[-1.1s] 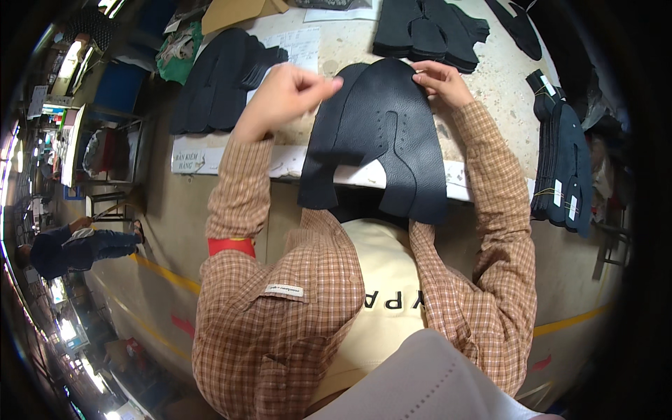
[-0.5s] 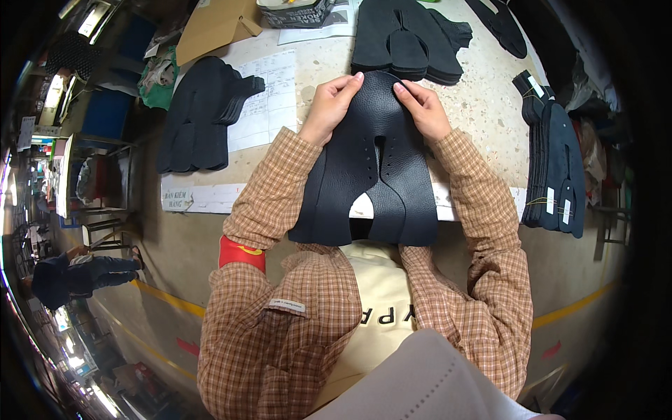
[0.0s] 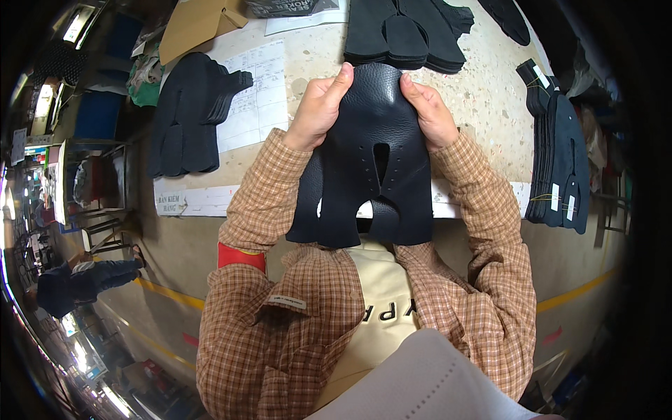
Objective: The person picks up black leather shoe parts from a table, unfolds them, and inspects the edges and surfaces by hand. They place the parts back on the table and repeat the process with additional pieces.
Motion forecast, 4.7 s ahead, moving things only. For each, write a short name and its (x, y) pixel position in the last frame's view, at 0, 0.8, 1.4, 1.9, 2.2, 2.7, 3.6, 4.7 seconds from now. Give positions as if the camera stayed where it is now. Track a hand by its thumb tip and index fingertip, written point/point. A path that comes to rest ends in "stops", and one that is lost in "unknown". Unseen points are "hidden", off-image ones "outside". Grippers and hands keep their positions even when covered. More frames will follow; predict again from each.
black leather shoe upper: (378, 136) (379, 138) (384, 137) (357, 164) stops
black leather shoe upper: (309, 189) (309, 189) (267, 104) (328, 119) (381, 129) (379, 139) (383, 141) (351, 133)
left hand: (346, 65)/(355, 99) (334, 71)/(318, 73) (225, 45)/(222, 57) (254, 71)/(273, 47) (375, 77)/(380, 89) (356, 69)/(380, 80) (364, 75)/(384, 87) (327, 54)/(330, 57)
right hand: (404, 76)/(378, 91) (396, 90)/(400, 94) (408, 87)/(416, 84) (421, 62)/(419, 75) (420, 66)/(402, 60) (404, 73)/(380, 85) (410, 72)/(386, 87) (361, 136)/(367, 125)

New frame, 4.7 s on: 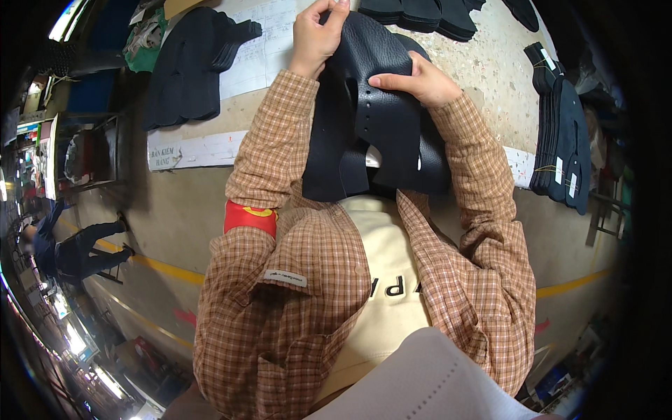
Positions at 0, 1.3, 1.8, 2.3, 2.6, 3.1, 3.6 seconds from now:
black leather shoe upper: (359, 84) (388, 86) (394, 93) (392, 99) (397, 95) (408, 92) (421, 89)
left hand: (340, 8)/(343, 12) (375, 19)/(375, 27) (397, 42)/(402, 35) (398, 58)/(397, 53) (396, 83)/(395, 74) (387, 141)/(390, 136) (377, 200)/(382, 197)
right hand: (372, 83)/(377, 77) (463, 216)/(456, 217) (409, 16)/(400, 11) (386, 39)/(386, 36) (396, 30)/(401, 31) (413, 23)/(418, 31) (428, 25)/(433, 36)

